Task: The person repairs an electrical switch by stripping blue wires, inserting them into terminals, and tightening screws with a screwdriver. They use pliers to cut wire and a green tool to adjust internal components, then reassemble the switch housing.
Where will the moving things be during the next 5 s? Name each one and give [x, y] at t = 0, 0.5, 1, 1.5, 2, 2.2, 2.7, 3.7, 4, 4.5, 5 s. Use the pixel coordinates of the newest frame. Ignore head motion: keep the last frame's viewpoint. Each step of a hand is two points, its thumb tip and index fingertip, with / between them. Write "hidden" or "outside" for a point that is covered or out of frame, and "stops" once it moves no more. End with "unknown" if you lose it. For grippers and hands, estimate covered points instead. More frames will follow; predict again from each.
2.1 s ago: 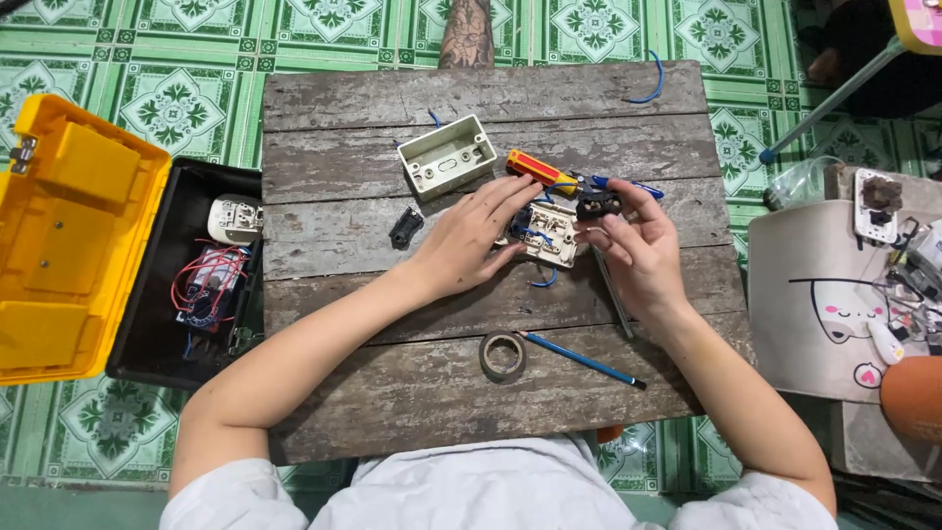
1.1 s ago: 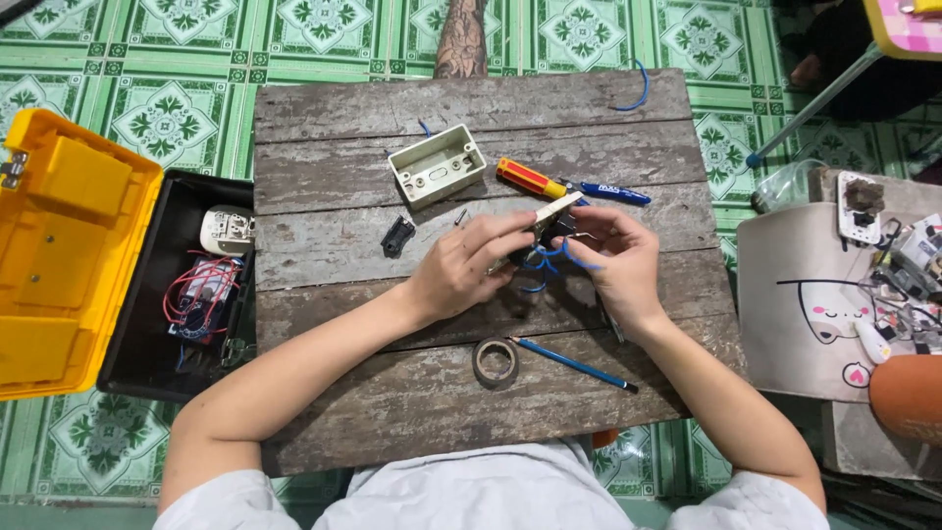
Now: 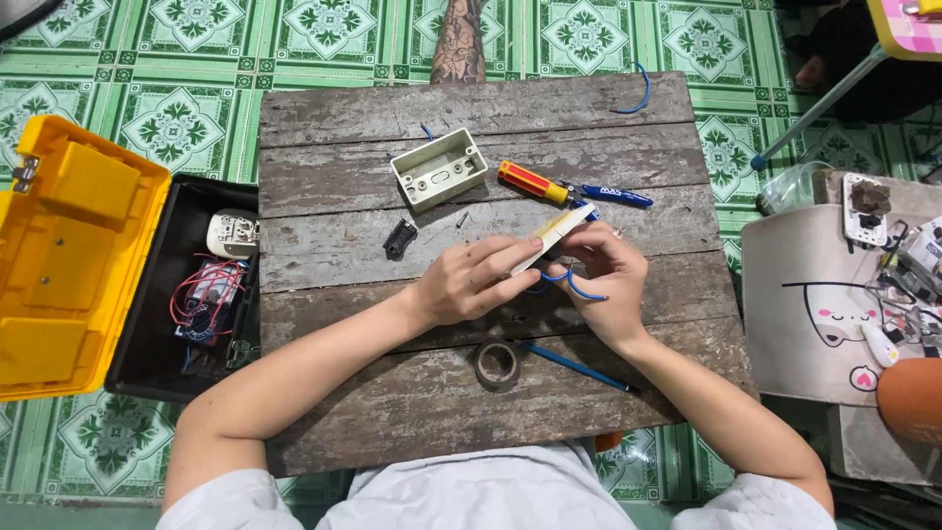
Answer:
cream switch faceplate with blue wires: [552, 240] [552, 243] [549, 229] [522, 242] [501, 236] [498, 236] [504, 236] [505, 241] [511, 251] [515, 262] [515, 261]
black switch module: hidden hidden hidden [520, 254] [505, 240] [502, 239] [506, 238] [505, 236] [509, 246] [511, 259] [515, 255]
red and yellow screwdriver handle: [533, 181] [533, 181] [533, 181] [533, 181] [533, 181] [533, 181] [533, 181] [533, 181] [533, 181] [533, 181] [558, 185]
left hand: [516, 276]/[543, 272] [515, 281]/[541, 269] [523, 278]/[550, 243] [520, 262]/[521, 227] [508, 251]/[489, 191] [504, 252]/[487, 186] [511, 257]/[494, 190] [509, 253]/[490, 201] [511, 262]/[496, 222] [515, 275]/[494, 224] [519, 268]/[496, 217]
right hand: [542, 262]/[562, 242] [547, 269]/[563, 247] [537, 265]/[556, 238] [547, 269]/[535, 253] [531, 282]/[516, 274] [532, 283]/[515, 278] [539, 278]/[521, 275] [592, 226]/[579, 211] [600, 209]/[596, 204] [572, 221]/[558, 213] [574, 221]/[581, 210]

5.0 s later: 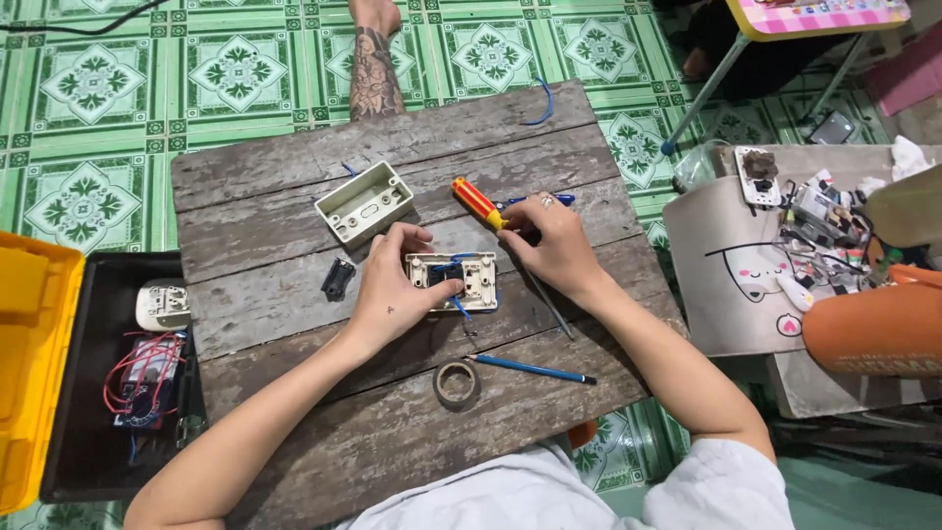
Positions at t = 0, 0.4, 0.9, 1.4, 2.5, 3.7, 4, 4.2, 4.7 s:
cream switch faceplate with blue wires: [452, 281] [453, 285] [458, 280] [478, 280] [469, 245] stops
black switch module: [452, 275] [451, 276] [458, 274] [480, 275] [470, 239] stops
red and yellow screwdriver handle: [478, 203] [502, 216] [507, 249] [506, 245] [522, 229] [542, 241] [549, 265] [542, 266] hidden
left hand: [457, 288]/[426, 243] [459, 285]/[429, 247] [453, 263]/[424, 236] [438, 248]/[441, 236] [474, 291]/[456, 216] [409, 284]/[410, 267] stops
right hand: [502, 233]/[504, 222] [524, 214]/[534, 190] [515, 236]/[514, 218] [516, 224]/[505, 209] [537, 202]/[524, 186] [541, 242]/[519, 220] [527, 276]/[539, 266] [529, 276]/[534, 268] [524, 278]/[531, 269]

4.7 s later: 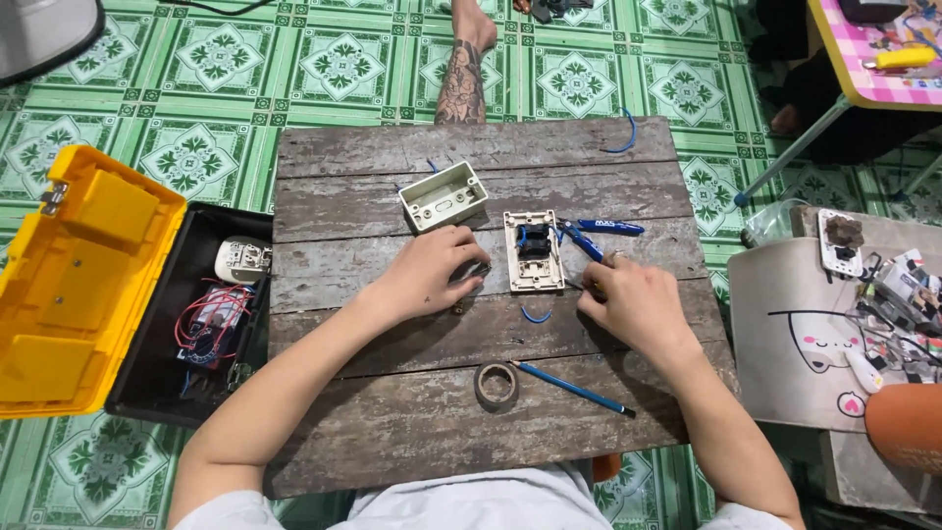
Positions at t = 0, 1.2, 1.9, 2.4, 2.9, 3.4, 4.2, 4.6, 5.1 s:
red and yellow screwdriver handle: hidden [615, 298] [601, 288] [583, 294] [587, 295] [577, 302] [571, 302] [572, 301] [611, 282]
metal screwdriver shaft: hidden [568, 303] [551, 264] [540, 274] [556, 283] hidden hidden hidden [543, 267]
left hand: [477, 281]/[478, 263] [544, 337]/[552, 298] [497, 266]/[532, 261] [500, 274]/[525, 274] [504, 281]/[523, 282] [522, 294]/[528, 292] [521, 293]/[526, 290] [521, 292]/[524, 289] [519, 269]/[533, 263]
right hand: [583, 293]/[591, 286] [580, 292]/[575, 281] [574, 285]/[567, 257] [563, 289]/[557, 281] [562, 296]/[559, 288] [553, 306]/[548, 295] [548, 305]/[543, 293] [552, 302]/[545, 293] [588, 301]/[593, 267]

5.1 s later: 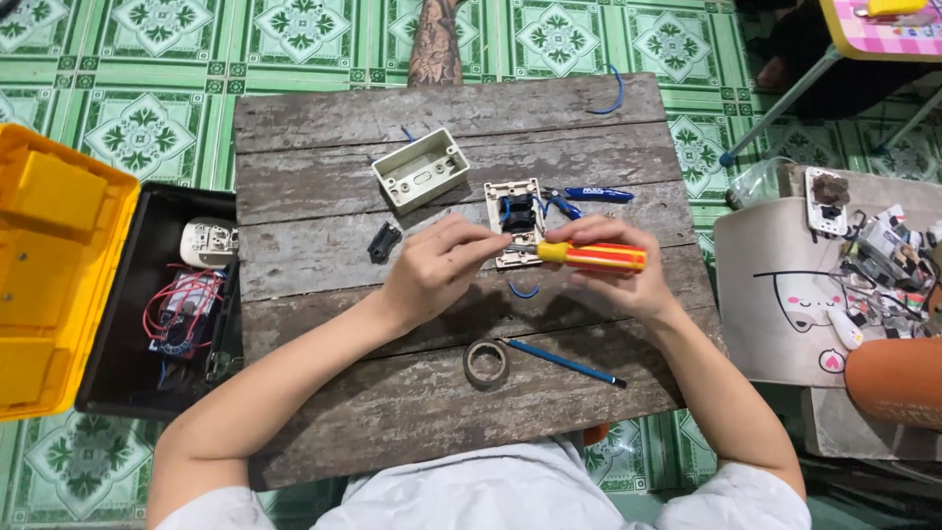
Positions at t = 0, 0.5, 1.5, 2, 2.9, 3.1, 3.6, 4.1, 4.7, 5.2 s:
red and yellow screwdriver handle: [593, 256] [716, 190] [675, 185] [743, 234] [722, 246] [720, 249] [712, 199] [695, 186] [680, 187] [696, 201]
metal screwdriver shaft: [518, 247] [618, 230] [593, 255] [586, 238] [572, 248] [569, 247] [570, 234] [567, 242] stops
small metal screw: hidden hidden hidden [499, 241] [502, 246] [500, 244] [502, 251] [507, 263] [512, 268] [503, 257]
left hand: [497, 247]/[511, 240] [469, 231]/[489, 218] [472, 237]/[466, 241] [485, 240]/[497, 242] [492, 248]/[500, 236] [492, 248]/[500, 234] [501, 258]/[507, 244] [511, 269]/[524, 252] [508, 267]/[522, 260] [503, 255]/[516, 246]
right hand: [570, 276]/[575, 241] [684, 207]/[672, 181] [614, 225]/[593, 231] [650, 235]/[623, 242] [632, 249]/[602, 251] [626, 250]/[599, 251] [608, 226]/[595, 207] [593, 229]/[586, 224] [578, 237]/[577, 226] [582, 232]/[588, 225]

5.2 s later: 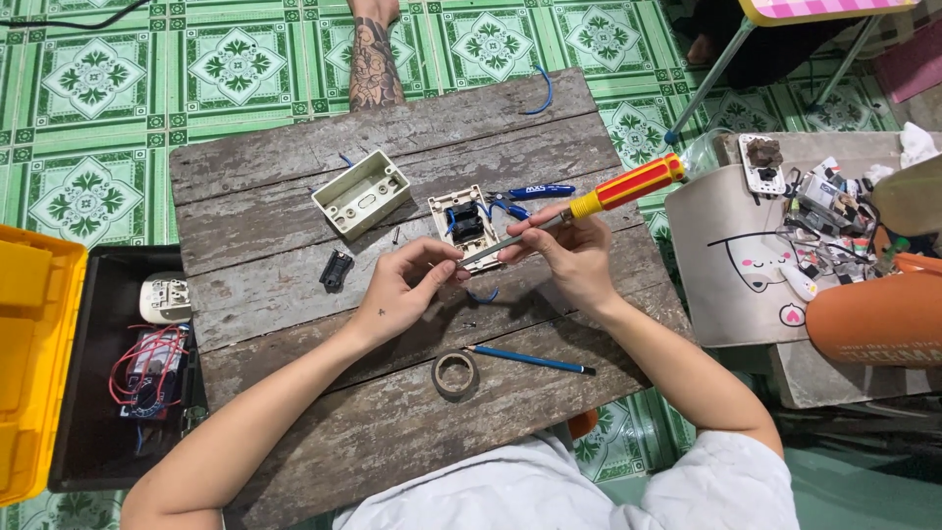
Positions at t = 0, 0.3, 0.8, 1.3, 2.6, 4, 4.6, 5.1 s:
red and yellow screwdriver handle: [627, 185] [634, 177] [632, 187] [605, 201] [538, 199] [531, 177] [511, 172] [515, 187]
metal screwdriver shaft: [509, 241] [514, 235] [517, 225] [506, 231] [488, 225] [486, 216] hidden hidden
small metal screw: [458, 265] [474, 325] stops
left hand: [453, 263]/[465, 253] [448, 251]/[462, 246] [452, 269]/[458, 215] [463, 265]/[457, 227] [464, 249]/[465, 231] [466, 242]/[469, 234] stops
right hand: [526, 230]/[531, 222] [537, 221]/[543, 211] [526, 219]/[536, 209] [510, 229]/[515, 216] [485, 230]/[481, 219] [478, 223]/[479, 214] [478, 224]/[473, 217] [481, 230]/[480, 219]

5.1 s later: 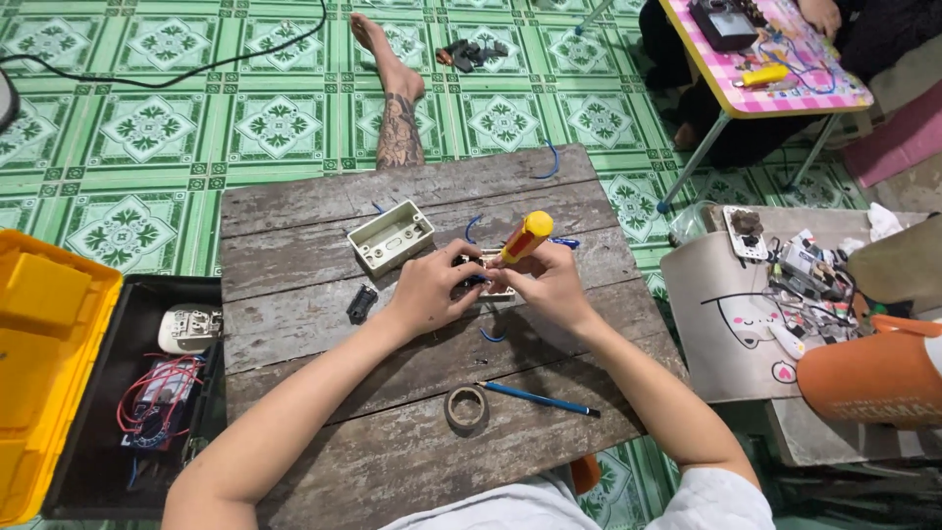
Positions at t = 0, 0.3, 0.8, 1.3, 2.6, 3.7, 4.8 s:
red and yellow screwdriver handle: [525, 237] [535, 221] [539, 210] [544, 236] [531, 236] stops

